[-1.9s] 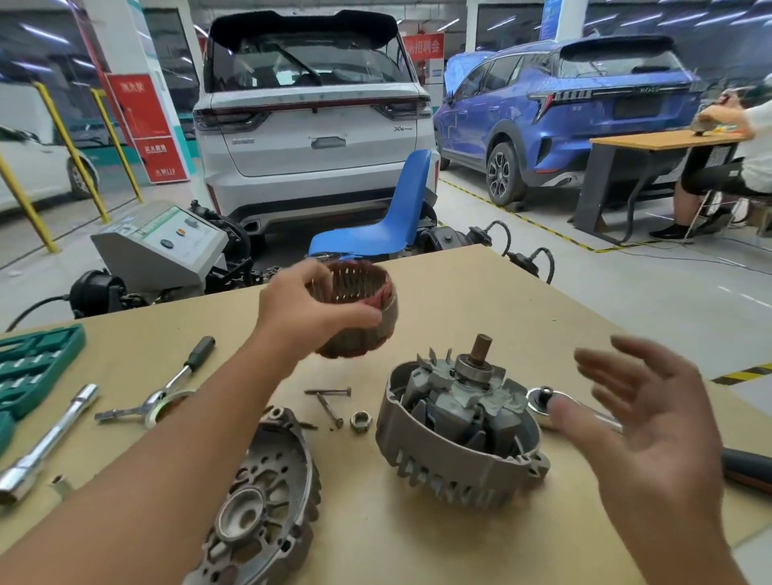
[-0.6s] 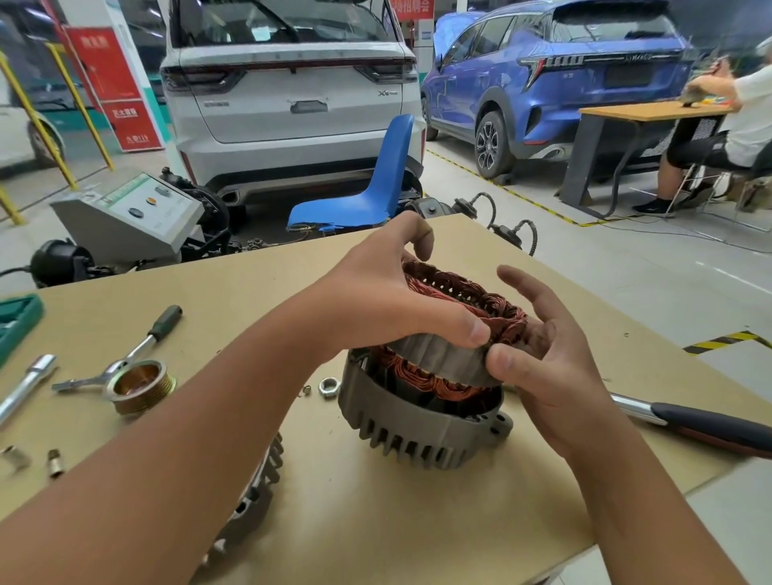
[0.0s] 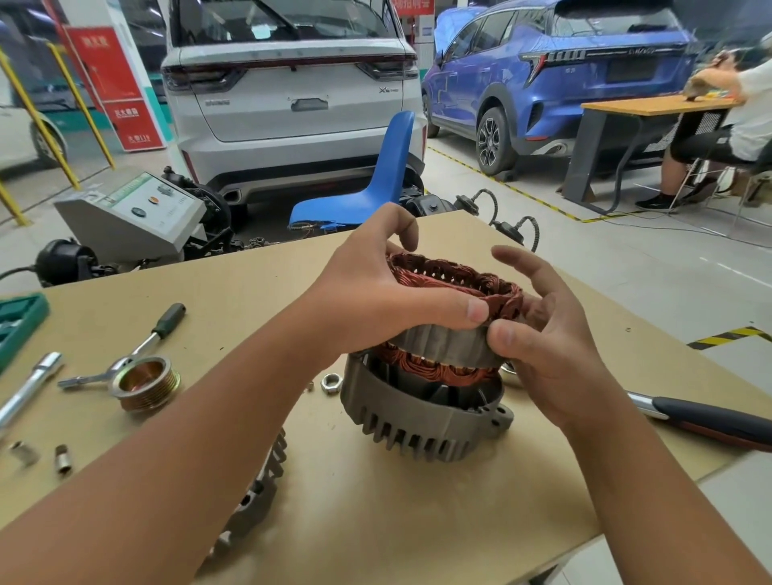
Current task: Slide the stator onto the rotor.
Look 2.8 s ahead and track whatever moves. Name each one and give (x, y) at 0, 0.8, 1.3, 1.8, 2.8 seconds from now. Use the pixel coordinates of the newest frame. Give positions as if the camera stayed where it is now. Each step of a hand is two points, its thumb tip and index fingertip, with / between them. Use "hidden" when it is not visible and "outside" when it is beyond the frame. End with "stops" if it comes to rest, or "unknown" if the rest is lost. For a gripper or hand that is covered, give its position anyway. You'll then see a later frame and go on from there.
copper-wound stator ring: (446, 328) (430, 363) (426, 366) (342, 248) (306, 267)
claw-pole rotor with shaft: (437, 388) (437, 388) (433, 335) (344, 227) (307, 252)
slotted grey rear end cap: (420, 419) (420, 419) (416, 414) (342, 285) (303, 297)
left hand: (478, 312)/(422, 252) (393, 296)/(370, 331) (398, 324)/(391, 354) (322, 226)/(314, 264) (125, 368)/(123, 356)
right hand: (479, 335)/(493, 252) (508, 373)/(517, 305) (438, 462)/(461, 339) (374, 320)/(373, 243) (334, 292)/(336, 252)

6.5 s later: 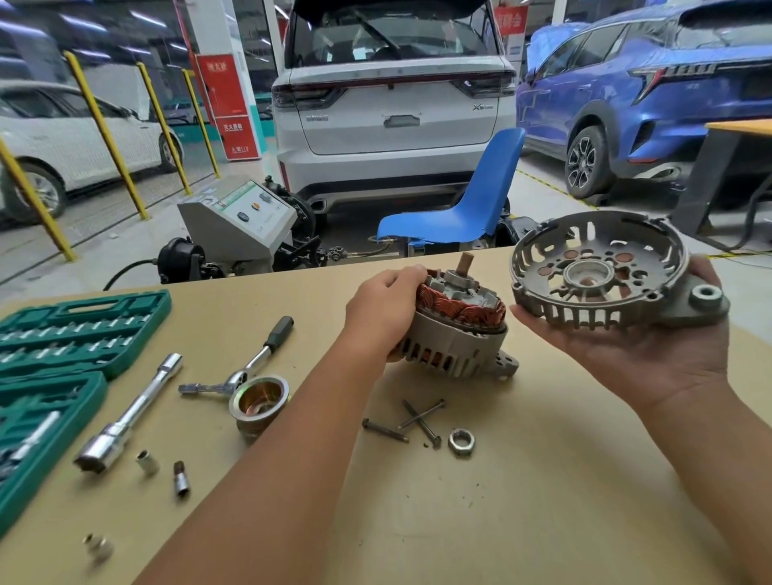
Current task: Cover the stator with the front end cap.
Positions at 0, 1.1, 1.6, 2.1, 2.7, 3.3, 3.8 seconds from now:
copper-wound stator ring: (460, 308) (416, 326) (435, 333) (408, 343) hidden hidden hidden
claw-pole rotor with shaft: (460, 287) (407, 304) (421, 313) (418, 303) stops
slotted grey rear end cap: (452, 345) (444, 356) (456, 367) (394, 369) stops
grey front end cap with mounting ears: hidden hidden (580, 274) (417, 170) (387, 295) (388, 298) (398, 296)
left hand: (418, 264)/(423, 282) (394, 322)/(381, 285) (423, 333)/(382, 280) (425, 266)/(381, 210) (328, 246)/(349, 273) (361, 274)/(371, 273) (366, 266)/(374, 266)

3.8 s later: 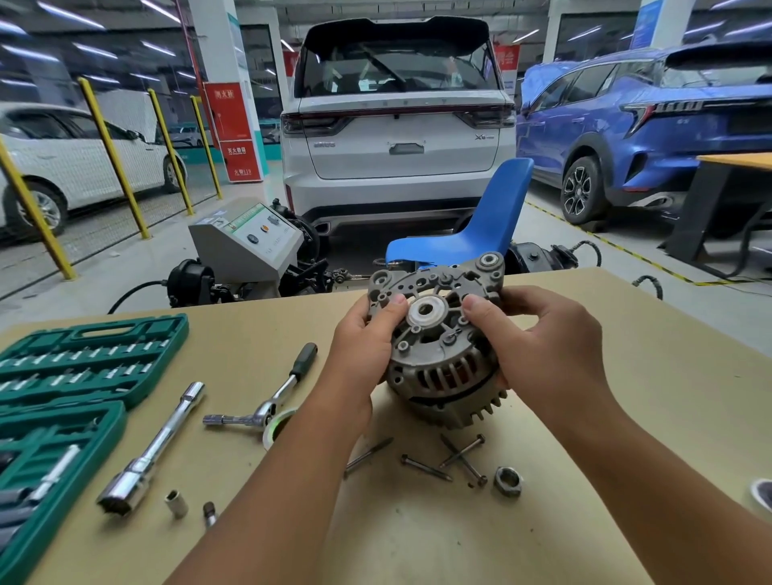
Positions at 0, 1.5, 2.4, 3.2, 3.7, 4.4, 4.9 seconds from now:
claw-pole rotor with shaft: (462, 334) (462, 334) (462, 334) (462, 334) (462, 334) (481, 329) (521, 322)
slotted grey rear end cap: (456, 405) (456, 405) (456, 405) (456, 405) (456, 405) (490, 415) (487, 403)
grey front end cap with mounting ears: (437, 326) (436, 335) (460, 343) (465, 343) (463, 344) (475, 341) (506, 338)
left hand: (405, 295)/(411, 295) (402, 311)/(397, 318) (425, 312)/(418, 309) (430, 311)/(424, 317) (433, 312)/(430, 302) (460, 333)/(421, 303) (491, 311)/(463, 341)
right hand: (470, 295)/(477, 296) (484, 303)/(493, 313) (524, 324)/(529, 336) (525, 310)/(525, 320) (532, 308)/(534, 314) (540, 289)/(501, 306) (539, 301)/(505, 309)

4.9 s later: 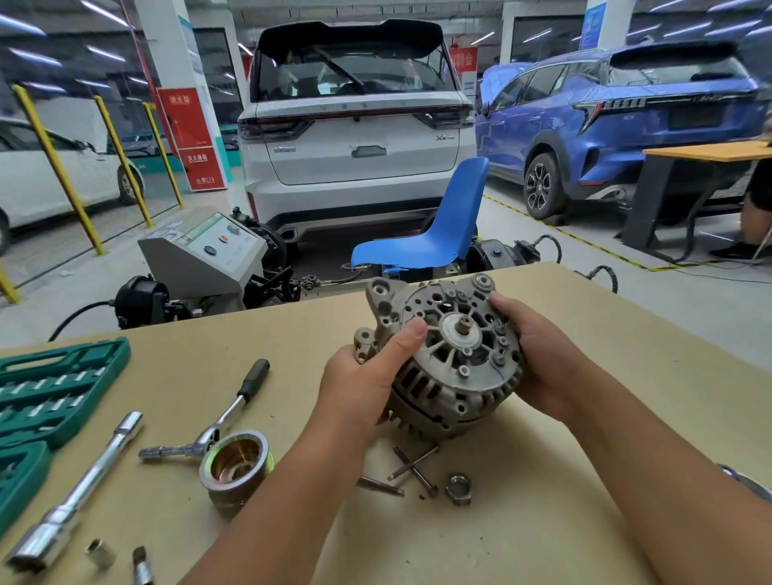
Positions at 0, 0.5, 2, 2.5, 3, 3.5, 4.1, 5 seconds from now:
claw-pole rotor with shaft: (463, 326) (446, 333) (484, 432) (491, 422) (460, 338) (476, 334) (469, 355) (485, 422)
slotted grey rear end cap: (420, 416) (424, 427) (478, 313) (480, 312) (503, 273) (500, 271) (497, 285) (480, 310)
grey front end cap with mounting ears: (452, 341) (442, 348) (481, 395) (485, 393) (458, 338) (471, 335) (467, 350) (479, 383)
left hand: (426, 318)/(410, 347) (392, 306)/(396, 321) (441, 374)/(426, 301) (444, 352)/(424, 297) (430, 280)/(430, 296) (450, 354)/(435, 302) (440, 364)/(423, 303) (440, 420)/(433, 293)
right hand: (484, 302)/(454, 311) (463, 295)/(439, 308) (546, 407)/(525, 282) (539, 374)/(514, 300) (486, 339)/(495, 280) (499, 338)/(480, 313) (497, 364)/(483, 306) (509, 420)/(493, 307)

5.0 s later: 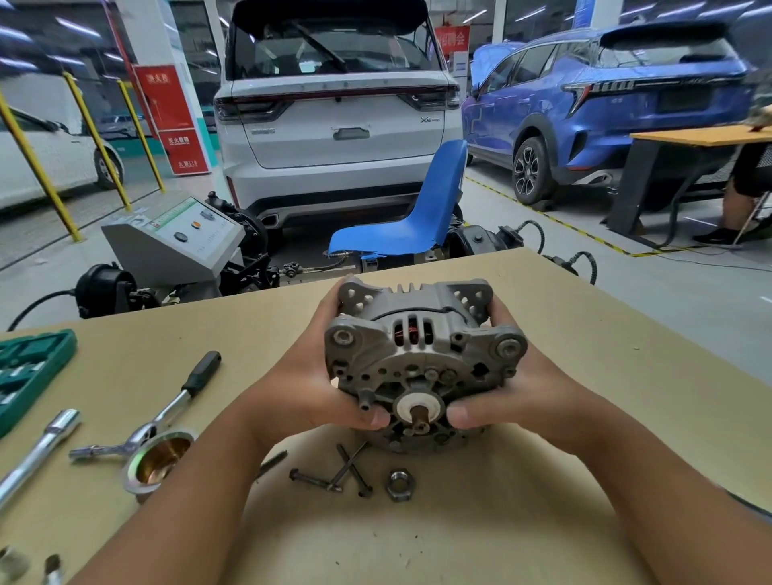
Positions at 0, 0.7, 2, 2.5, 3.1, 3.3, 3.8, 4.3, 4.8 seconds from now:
claw-pole rotor with shaft: (420, 417) (440, 347) (442, 321) (394, 278) (416, 268) (415, 266) (417, 267) (434, 398) (443, 369)
slotted grey rear end cap: (414, 300) hidden (448, 424) (429, 369) (439, 349) (435, 348) (434, 349) (449, 346) (439, 335)
grey front end cap with mounting ears: (421, 376) (441, 357) (442, 343) (407, 311) (434, 297) (431, 297) (427, 299) (443, 288) (436, 270)
left hand: (382, 414)/(378, 282) (411, 357)/(418, 355) (417, 452)/(418, 330) (395, 421)/(386, 284) (414, 369)/(404, 274) (418, 370)/(406, 274) (417, 360)/(406, 270) (420, 388)/(427, 268) (417, 350)/(431, 270)
right hand: (447, 415)/(439, 296) (464, 331)/(438, 332) (469, 311)/(498, 251) (427, 263)/(428, 245) (456, 388)/(449, 256) (456, 363)/(445, 260) (448, 360)/(438, 273) (465, 385)/(444, 271) (473, 352)/(438, 265)

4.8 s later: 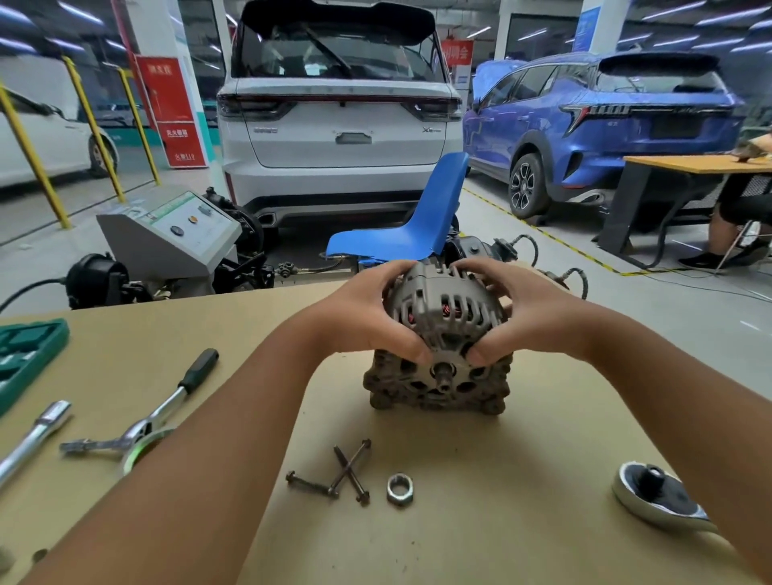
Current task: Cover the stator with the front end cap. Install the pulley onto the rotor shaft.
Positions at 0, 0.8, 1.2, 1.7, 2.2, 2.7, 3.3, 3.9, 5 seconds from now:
claw-pole rotor with shaft: (444, 378) (409, 386) (391, 369) (370, 349) (370, 352) (370, 354) (375, 353) (354, 362) (353, 363)
slotted grey rear end cap: (442, 344) (427, 365) (409, 376) (411, 355) (402, 348) (411, 347) (408, 348) (379, 350) (375, 351)
grey front end cap with mounting ears: (442, 280) (473, 319) (474, 361) (468, 352) (457, 348) (465, 333) (461, 331) (430, 328) (427, 327)
brass-coloured grooved pulley: (146, 450) (146, 450) (146, 450) (146, 450) (146, 450) (146, 450) (187, 451) (299, 368) (309, 393)
left hand: (419, 358)/(436, 280) (400, 370)/(377, 311) (386, 360)/(379, 345) (398, 385)/(367, 325) (427, 395)/(380, 330) (355, 369)/(370, 342) (220, 460)/(211, 417) (333, 386)/(296, 338) (333, 404)/(308, 363)
right hand: (474, 363)/(444, 276) (429, 408)/(483, 320) (499, 366)/(486, 329) (506, 350)/(480, 342) (490, 361)/(486, 355) (488, 322)/(477, 342) (486, 321)/(453, 308) (457, 303)/(422, 307) (459, 303)/(428, 315)

